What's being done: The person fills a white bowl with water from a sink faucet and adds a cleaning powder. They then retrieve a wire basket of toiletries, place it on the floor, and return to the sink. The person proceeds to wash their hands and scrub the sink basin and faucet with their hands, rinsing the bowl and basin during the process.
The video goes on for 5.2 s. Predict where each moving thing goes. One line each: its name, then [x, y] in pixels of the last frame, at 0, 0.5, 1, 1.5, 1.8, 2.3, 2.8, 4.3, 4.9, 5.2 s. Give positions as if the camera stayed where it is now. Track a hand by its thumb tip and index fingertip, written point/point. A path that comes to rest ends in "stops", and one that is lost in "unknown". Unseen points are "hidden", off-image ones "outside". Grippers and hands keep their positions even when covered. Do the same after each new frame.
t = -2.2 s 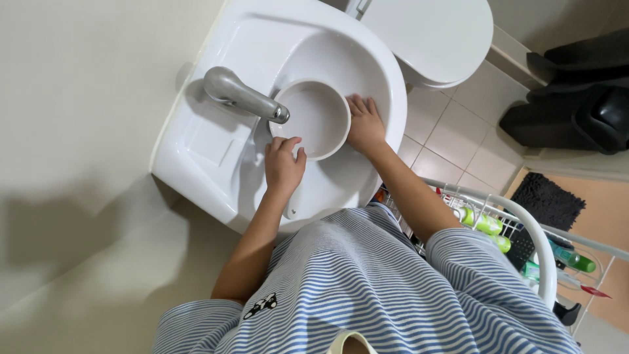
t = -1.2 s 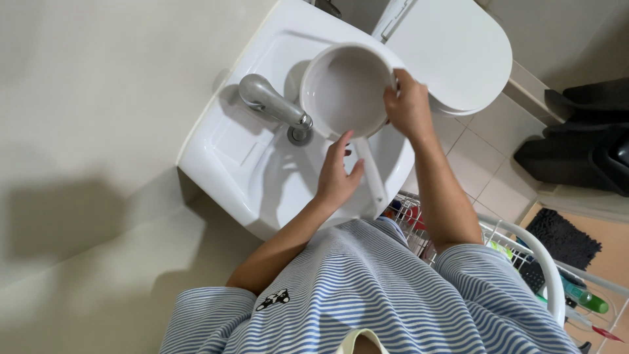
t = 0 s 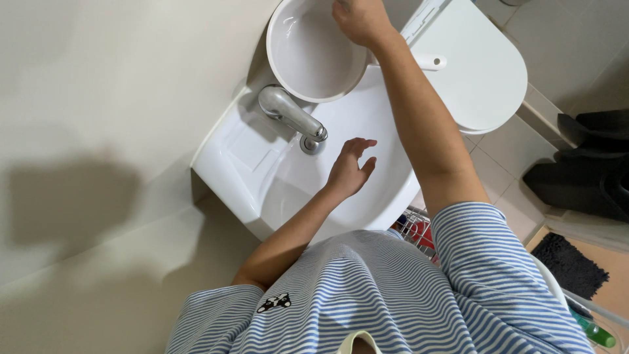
white plastic water dipper (bowl with handle): [317, 47] [329, 69] stops
left hand: [374, 160]/[373, 143] [364, 147]/[363, 127] [354, 138]/[363, 134] [367, 146]/[378, 147] [347, 169]/[348, 162] [325, 167]/[324, 159] [310, 168]/[309, 162] [336, 170]/[337, 158] [353, 165]/[357, 152] [345, 165]/[349, 153]
right hand: [335, 7]/[335, 1] outside [304, 57]/[311, 73] [382, 160]/[387, 170] [359, 187]/[362, 160] [333, 169]/[336, 139] [310, 167]/[303, 143] [354, 176]/[349, 151] [311, 72]/[301, 66] [310, 74]/[291, 57]

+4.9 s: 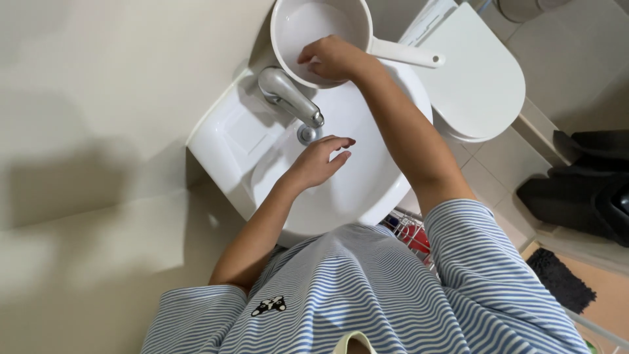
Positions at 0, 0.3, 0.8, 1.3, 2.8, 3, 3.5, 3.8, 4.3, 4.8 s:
left hand: [347, 155]/[352, 143] [339, 155]/[344, 144] [341, 155]/[346, 145] [343, 156]/[348, 146] [349, 155]/[354, 141] [348, 155]/[353, 141] [347, 153]/[352, 139] [345, 153]/[351, 141] [353, 136]/[366, 144] [371, 178]/[372, 157]
right hand: [313, 62]/[304, 56] [312, 65]/[294, 47] [313, 59]/[302, 41] [320, 64]/[307, 45] [320, 66]/[306, 52] [322, 66]/[307, 46] [323, 60]/[314, 38] [319, 38]/[329, 39] [359, 132]/[363, 147] [383, 182]/[391, 157]

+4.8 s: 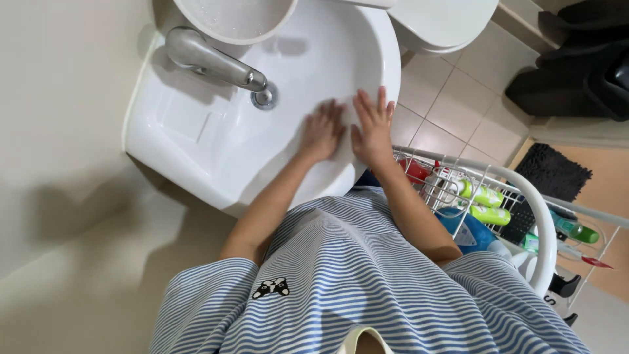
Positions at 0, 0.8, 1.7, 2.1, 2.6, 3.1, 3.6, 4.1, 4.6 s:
left hand: [344, 125]/[340, 102] [327, 102]/[310, 78] [347, 114]/[345, 89] [305, 88]/[303, 68] [294, 87]/[290, 73] [307, 93]/[302, 72] [350, 145]/[354, 116] [370, 82]/[354, 52] [306, 148]/[298, 121]
right hand: [355, 128]/[356, 98] [356, 128]/[349, 128] [368, 73]/[356, 33] [323, 127]/[313, 93] [317, 118]/[299, 91] [327, 154]/[314, 134] [374, 95]/[383, 61] [370, 60]/[372, 23] [308, 156]/[298, 135]

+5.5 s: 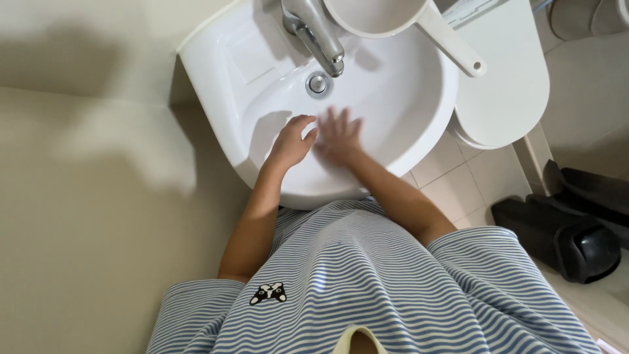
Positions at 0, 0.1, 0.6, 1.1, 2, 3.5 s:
left hand: [316, 131]/[313, 118] [318, 129]/[318, 117] [322, 117]/[321, 103] [303, 75]/[310, 65] [244, 34]/[257, 27] [232, 79]/[232, 55]
right hand: [315, 145]/[319, 118] [304, 163]/[303, 139] [303, 164]/[302, 144] outside [254, 33]/[252, 42] [250, 97]/[243, 62]

